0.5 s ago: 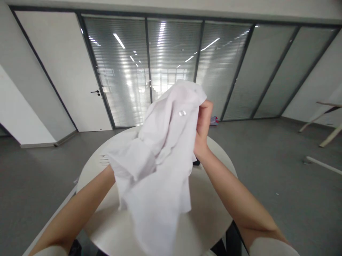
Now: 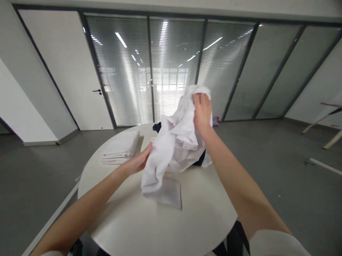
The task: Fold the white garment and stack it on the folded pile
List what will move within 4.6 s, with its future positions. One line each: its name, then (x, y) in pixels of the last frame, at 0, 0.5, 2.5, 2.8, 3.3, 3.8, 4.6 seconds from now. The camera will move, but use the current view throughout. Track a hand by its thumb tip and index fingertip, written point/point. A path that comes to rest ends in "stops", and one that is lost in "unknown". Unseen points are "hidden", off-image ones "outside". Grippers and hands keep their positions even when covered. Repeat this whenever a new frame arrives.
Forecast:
white shirt: (176, 142) (166, 152) (162, 140) (163, 148) (169, 148) (169, 151) (172, 158)
left hand: (159, 148)/(166, 154) (143, 151)/(146, 146) unknown
right hand: (190, 103)/(189, 99) (172, 136)/(175, 129) (192, 127)/(197, 123) (182, 137)/(183, 130) (224, 137)/(221, 133) (183, 153)/(176, 153) (179, 128)/(177, 129)

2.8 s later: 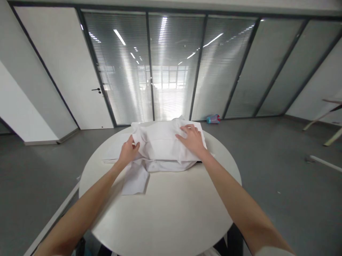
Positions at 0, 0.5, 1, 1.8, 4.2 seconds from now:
white shirt: (163, 146) (170, 145) (169, 149) (172, 155) (167, 165)
left hand: (139, 143)/(138, 139) (110, 145)/(109, 141) (156, 161)/(159, 157) (165, 190)/(167, 196) outside/(167, 238)
right hand: (183, 134)/(183, 127) (225, 134)/(221, 129) (184, 151)/(176, 150) (179, 125)/(178, 126) unknown

